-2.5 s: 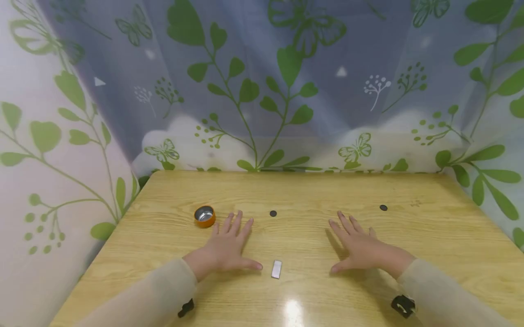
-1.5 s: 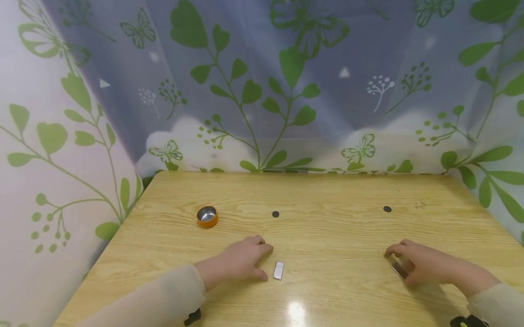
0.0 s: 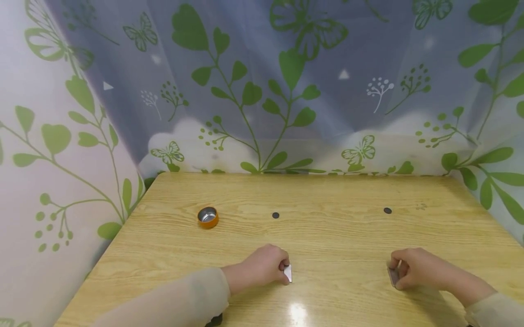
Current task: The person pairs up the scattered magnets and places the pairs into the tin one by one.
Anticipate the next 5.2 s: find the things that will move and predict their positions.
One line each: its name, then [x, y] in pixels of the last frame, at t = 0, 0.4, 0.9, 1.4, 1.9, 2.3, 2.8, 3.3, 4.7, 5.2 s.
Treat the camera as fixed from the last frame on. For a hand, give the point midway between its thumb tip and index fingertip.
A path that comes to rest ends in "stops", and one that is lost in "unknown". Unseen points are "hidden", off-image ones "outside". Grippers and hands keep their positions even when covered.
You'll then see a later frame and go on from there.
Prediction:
silver rectangular magnet: [287, 272] [291, 273] [295, 273] [300, 273] [305, 273] [312, 274] [320, 275] [326, 276] [347, 277] [346, 276]
silver rectangular magnet: [394, 276] [391, 277] [384, 277] [377, 276] [373, 276] [373, 276] [370, 275] [368, 275] [354, 277] [352, 276]
left hand: [287, 271] [289, 271] [293, 272] [297, 271] [302, 273] [308, 272] [316, 273] [322, 275] [340, 275] [340, 276]
right hand: [388, 274] [387, 275] [379, 275] [373, 274] [369, 274] [368, 274] [366, 274] [364, 274] [349, 276] [348, 274]

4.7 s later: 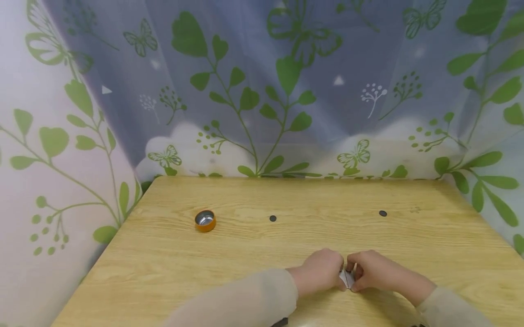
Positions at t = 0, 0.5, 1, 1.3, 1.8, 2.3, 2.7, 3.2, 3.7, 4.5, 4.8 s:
silver rectangular magnet: [344, 279] [342, 278] [347, 275] [346, 273] [347, 273] [357, 279] [347, 266] [323, 251] [301, 240] [275, 232] [267, 231]
silver rectangular magnet: [350, 279] [349, 278] [355, 275] [353, 271] [354, 272] [358, 270] [341, 259] [320, 244] [298, 233] [272, 225] [264, 224]
left hand: [336, 277] [337, 278] [296, 256] [254, 233] [201, 213] [208, 214] stops
right hand: [345, 278] [345, 275] [349, 274] [344, 269] [345, 271] [348, 265] [340, 252] [321, 237] [300, 228] [277, 220] [269, 220]

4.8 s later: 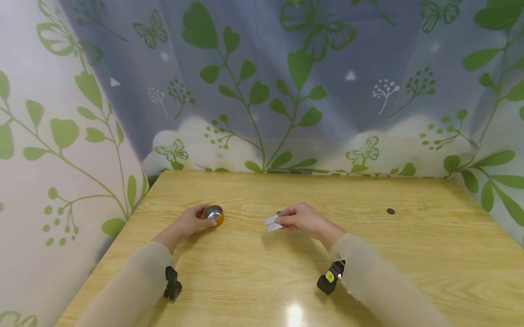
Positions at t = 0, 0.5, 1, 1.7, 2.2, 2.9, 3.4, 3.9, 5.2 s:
silver rectangular magnet: [274, 227] [256, 222] [243, 217] [224, 210] [213, 216] [217, 214] stops
silver rectangular magnet: [272, 220] [255, 215] [241, 211] [224, 204] [212, 212] stops
black round magnet: [391, 211] [391, 211] [391, 211] [391, 211] [391, 211] [391, 211] [391, 211] [390, 211] [348, 219]
left hand: [217, 210] [217, 211] [217, 211] [218, 211] [219, 212] [218, 211] [240, 199] [273, 207] [286, 214]
right hand: [276, 216] [260, 211] [248, 208] [230, 202] [217, 208] [246, 209] [322, 208] [379, 203] [343, 216]

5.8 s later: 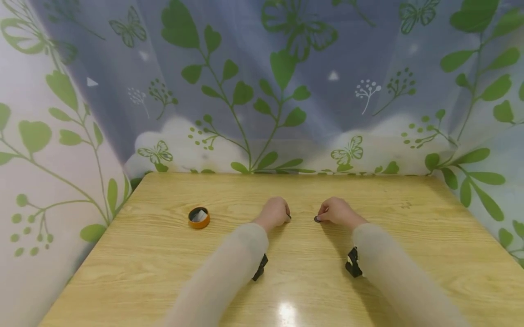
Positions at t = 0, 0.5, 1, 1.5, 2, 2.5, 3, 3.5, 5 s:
black round magnet: [289, 218] [303, 219] [308, 218] [308, 219] [308, 219] [313, 217] [307, 215] [293, 212] [245, 211]
black round magnet: [317, 219] [308, 219] [311, 218] [309, 218] [308, 217] [313, 215] [307, 213] [293, 210] [245, 209]
left hand: [288, 216] [300, 217] [306, 215] [279, 202] [211, 201] [204, 214] stops
right hand: [316, 216] [308, 216] [309, 216] [307, 217] [306, 217] [311, 214] [305, 208] [291, 206] [246, 205]

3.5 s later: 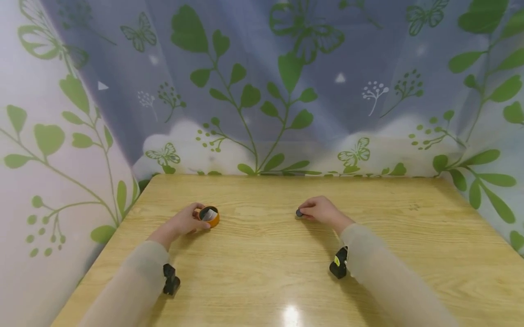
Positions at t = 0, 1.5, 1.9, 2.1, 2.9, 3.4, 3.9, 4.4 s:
black round magnet: [300, 213] [252, 212] [240, 210] [234, 210] [213, 210] [206, 216] [206, 216] hidden
black round magnet: [300, 212] [252, 210] [240, 208] [234, 209] [213, 209] [206, 215] [206, 215] hidden
right hand: [298, 207] [253, 207] [242, 205] [237, 205] [215, 210] [212, 213] [239, 209] unknown

